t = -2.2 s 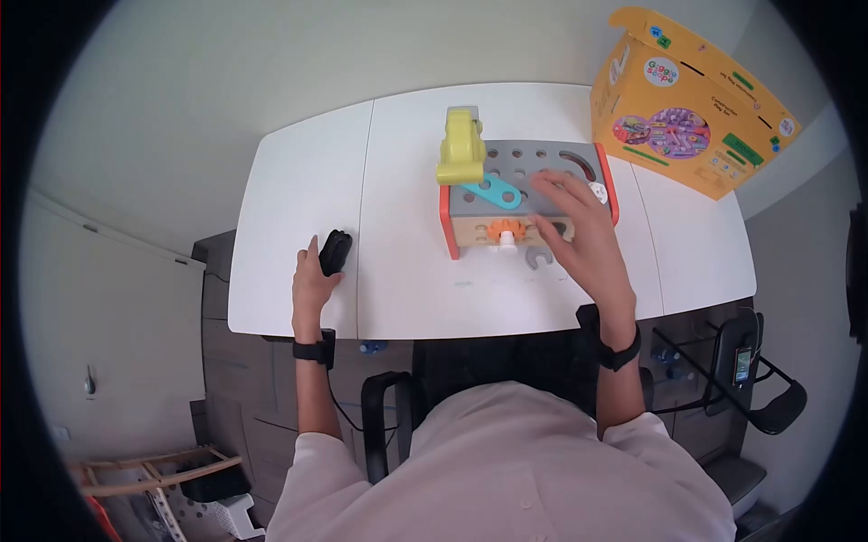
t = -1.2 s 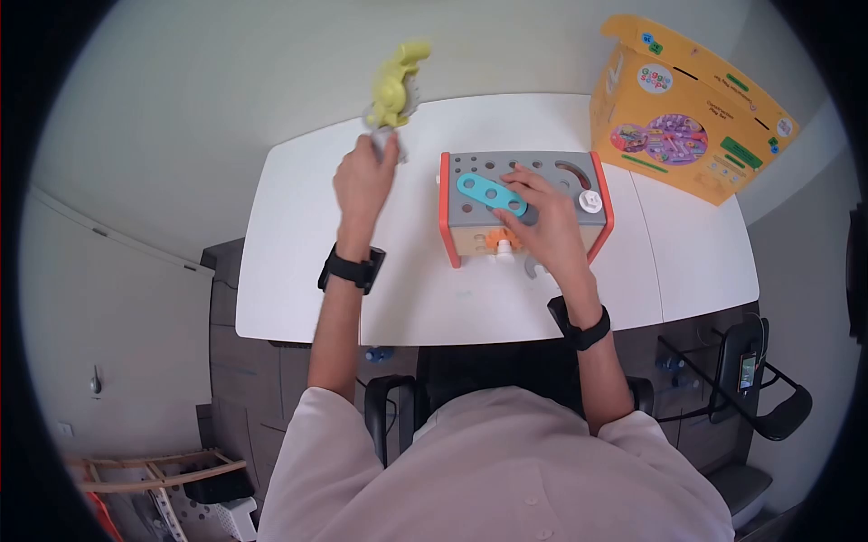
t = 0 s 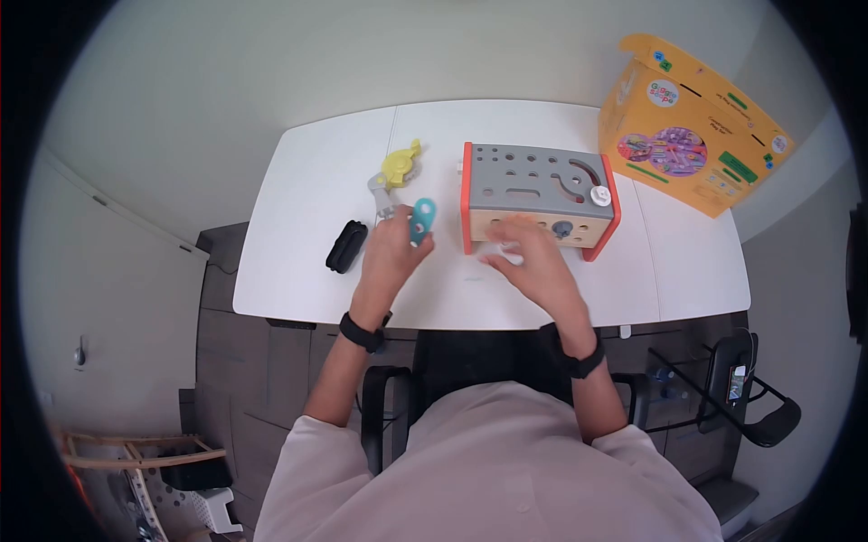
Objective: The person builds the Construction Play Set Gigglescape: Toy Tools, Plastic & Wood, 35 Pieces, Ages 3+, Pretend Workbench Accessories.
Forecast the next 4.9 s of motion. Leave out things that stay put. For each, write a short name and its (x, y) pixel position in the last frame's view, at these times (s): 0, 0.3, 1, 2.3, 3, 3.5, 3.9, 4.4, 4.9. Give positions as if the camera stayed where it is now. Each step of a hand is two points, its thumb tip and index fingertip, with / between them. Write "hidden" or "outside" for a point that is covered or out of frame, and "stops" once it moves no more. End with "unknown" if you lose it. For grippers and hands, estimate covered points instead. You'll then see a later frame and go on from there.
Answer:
wooden toy workbench: (538, 196) (538, 196) (538, 167) (547, 195) stops
gray toy wrench: (540, 255) (540, 255) (541, 245) (427, 249) stops
orange gear: (518, 225) (518, 225) (518, 225) hidden hidden (448, 244) (382, 262) stops
white toy bolt: (523, 217) (523, 217) (523, 217) hidden hidden (451, 235) (379, 248) (374, 234) (372, 236)
left hand: (433, 240)/(421, 215) (421, 238)/(410, 231) (546, 284)/(541, 240) (525, 235)/(543, 230) (528, 250)/(539, 244) (444, 236)/(460, 229) (379, 258)/(383, 247) (369, 243)/(371, 230) (423, 220)/(424, 209)
right hand: (487, 250)/(489, 222) (538, 259)/(536, 244) (559, 181)/(557, 157) (583, 225)/(573, 193) (578, 231)/(566, 199) (574, 230)/(563, 195) (571, 231)/(563, 193) (571, 234)/(563, 194) (619, 214)/(626, 196)

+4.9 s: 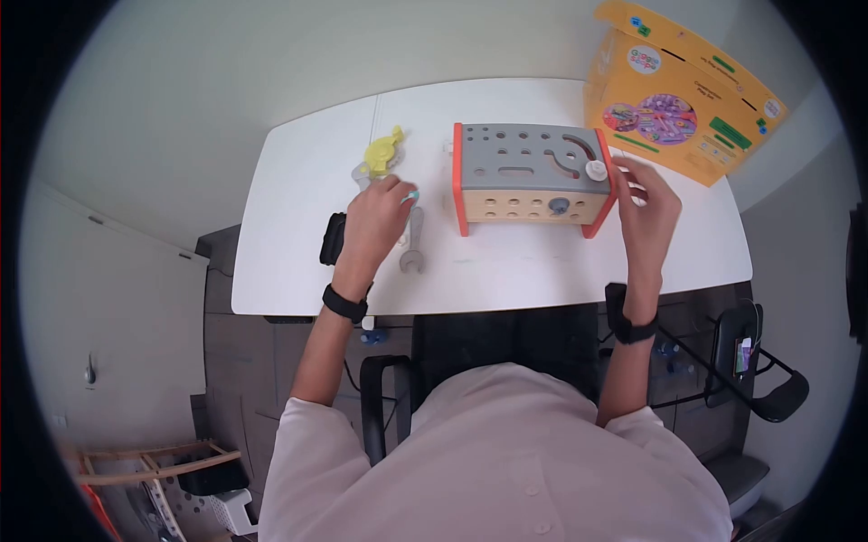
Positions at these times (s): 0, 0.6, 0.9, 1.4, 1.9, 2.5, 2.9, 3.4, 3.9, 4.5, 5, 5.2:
wooden toy workbench: (532, 173) (532, 173) (532, 173) (532, 173) (532, 173) (532, 173) (535, 172) (540, 175) (540, 191) stops
white toy bolt: (597, 169) (597, 170) (599, 168) (584, 170) (494, 184) (411, 203) (372, 213) stops
white toy bolt: (449, 146) (449, 146) (449, 146) (449, 146) (449, 146) (449, 146) (449, 146) hidden hidden (460, 199) stops
left hand: (408, 202)/(408, 192) (537, 178)/(531, 150) (552, 175)/(549, 148) (577, 181)/(598, 157) (443, 161)/(442, 139) (391, 221)/(381, 212) (474, 224)/(463, 197) (476, 185)/(465, 199) (475, 178)/(460, 197) (469, 205)/(466, 194) (458, 201)/(463, 195) (460, 203)/(464, 196)
right hand: (604, 181)/(610, 162) (618, 165)/(614, 147) (595, 172)/(594, 154) (606, 177)/(627, 136) (607, 189)/(606, 163) (597, 221)/(597, 215) (587, 239)/(604, 212) (625, 210)/(620, 167) (614, 187)/(611, 152) (488, 210)/(477, 196) (491, 198)/(485, 183) (487, 210)/(481, 192)

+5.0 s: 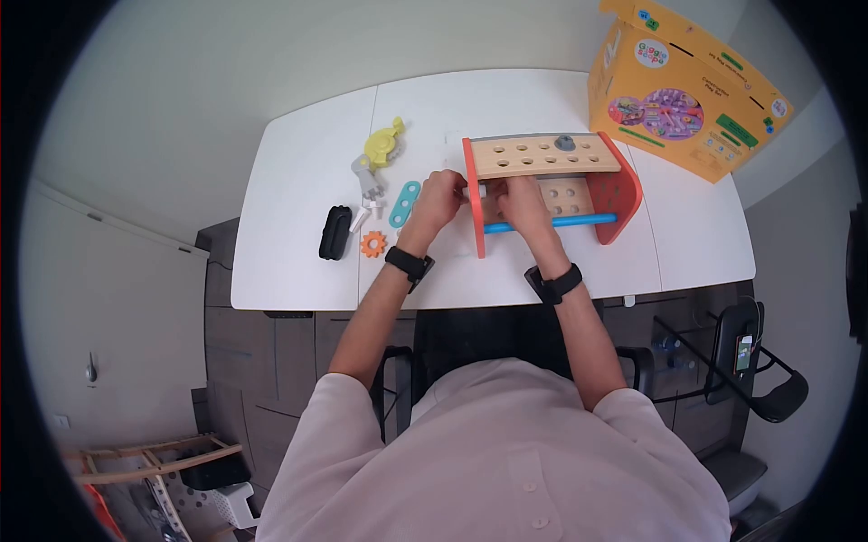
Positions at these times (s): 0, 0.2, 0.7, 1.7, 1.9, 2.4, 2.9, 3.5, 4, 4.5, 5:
wooden toy workbench: (549, 183) (549, 183) (549, 183) (549, 183) (549, 183) (549, 183) (548, 185) (520, 187) (518, 190) stops
white toy bolt: (465, 192) (465, 192) (464, 191) hidden hidden (380, 222) stops
white toy nut: (483, 191) (484, 191) (483, 198) (472, 209) (458, 213) hidden hidden (354, 259) stops
dark gray toy bolt: (566, 142) (566, 142) (566, 142) (566, 142) (566, 142) (564, 146) (567, 154) (567, 154) (565, 164) (562, 167) (558, 167)
left hand: (460, 194)/(465, 188) (462, 196)/(466, 189) (460, 197)/(466, 187) (412, 196)/(413, 189) (451, 230)/(452, 209) (351, 267)/(341, 259) (354, 249)/(340, 251) (537, 216)/(539, 185) (557, 188)/(560, 173) (541, 183)/(547, 166) (547, 178)/(553, 165)
right hand: (494, 192)/(487, 176) (489, 204)/(483, 185) (484, 209)/(477, 185) (472, 224)/(489, 214) (449, 221)/(458, 213) (571, 142)/(576, 134) (608, 167)/(611, 147) (594, 195)/(598, 176) (576, 186)/(565, 164) (580, 196)/(568, 164) (577, 177)/(565, 158)

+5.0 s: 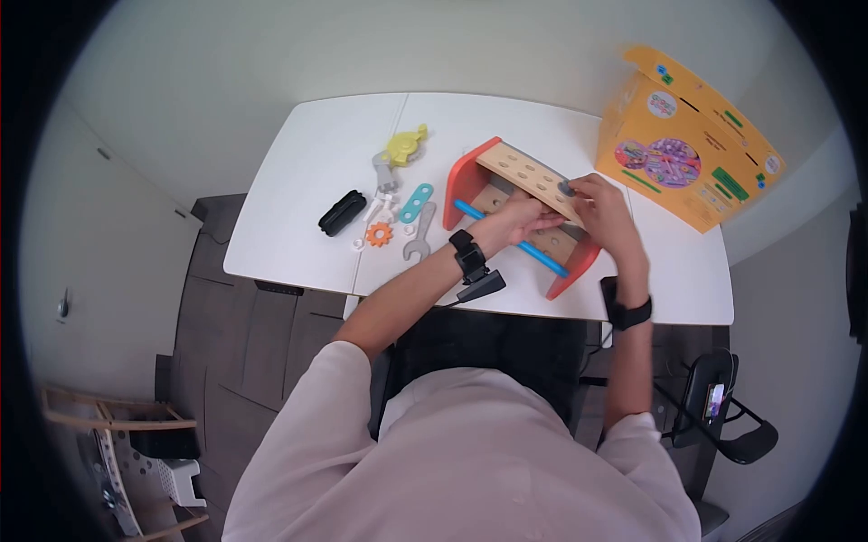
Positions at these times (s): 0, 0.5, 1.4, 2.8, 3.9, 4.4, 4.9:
wooden toy workbench: (525, 207) (529, 206) (529, 206) (529, 204) (542, 194) (541, 196) (533, 215)
dark gray toy bolt: (566, 187) (567, 186) (568, 188) (417, 170) (407, 178) stops
dark gray toy nut: hidden hidden (530, 228) hidden (343, 239) stops
left hand: (552, 199)/(559, 189) (562, 202)/(562, 190) (545, 219)/(557, 222) (414, 176)/(405, 164) (344, 235)/(333, 246) (358, 211)/(343, 226) (483, 210)/(464, 181)
right hand: (581, 200)/(572, 182) (567, 193)/(560, 179) (571, 193)/(569, 181) (589, 231)/(597, 202) (587, 204)/(589, 156) (588, 226)/(603, 152) (580, 259)/(605, 185)

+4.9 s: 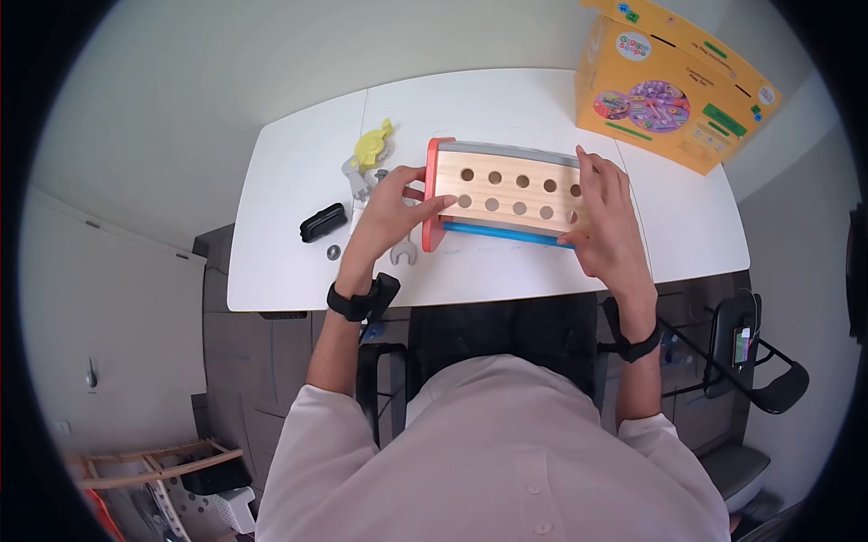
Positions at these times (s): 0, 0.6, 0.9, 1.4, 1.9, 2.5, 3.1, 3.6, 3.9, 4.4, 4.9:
wooden toy workbench: (510, 195) (515, 177) stops
left hand: (453, 203)/(430, 175) (456, 214)/(442, 198) (454, 213)/(442, 197) (463, 174)/(435, 135) (470, 170)/(454, 141) (469, 178)/(451, 147) (471, 181)/(460, 148) stops
right hand: (568, 235)/(579, 151) (584, 213)/(568, 166) (569, 222)/(566, 177) (562, 209)/(572, 176) (556, 208)/(567, 175) (558, 210)/(565, 179) (558, 206)/(567, 187) stops

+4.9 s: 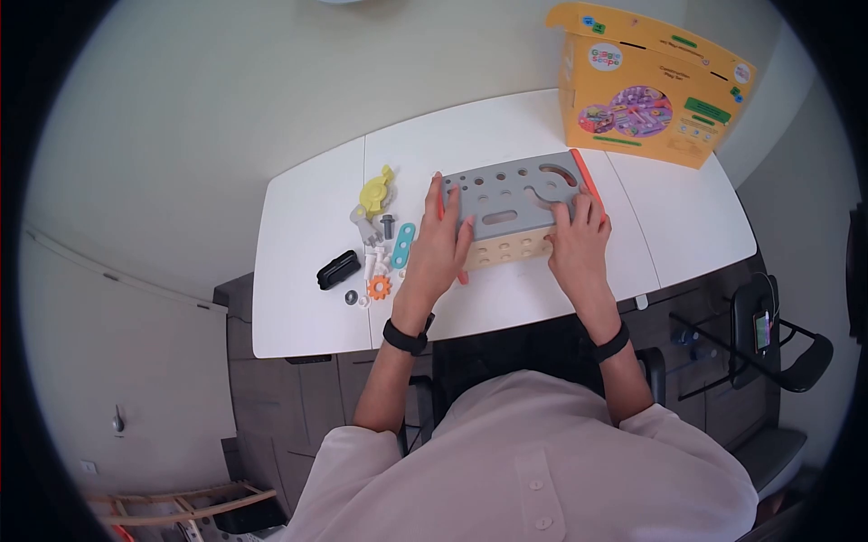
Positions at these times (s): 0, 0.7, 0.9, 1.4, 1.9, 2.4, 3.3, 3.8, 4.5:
left hand: (469, 219)/(458, 189) (391, 217)/(384, 197) (358, 236)/(355, 219) (342, 283)/(332, 258) (341, 281)/(333, 259) (342, 283)/(333, 259) (359, 258)/(356, 257) (356, 277)/(352, 265) (387, 253)/(378, 244)
right hand: (555, 235)/(558, 212) (571, 229)/(568, 203) (572, 229)/(567, 204) (573, 229)/(568, 205) (571, 228)/(567, 204) (570, 229)/(567, 205) (556, 232)/(555, 208) (559, 232)/(555, 208) unknown

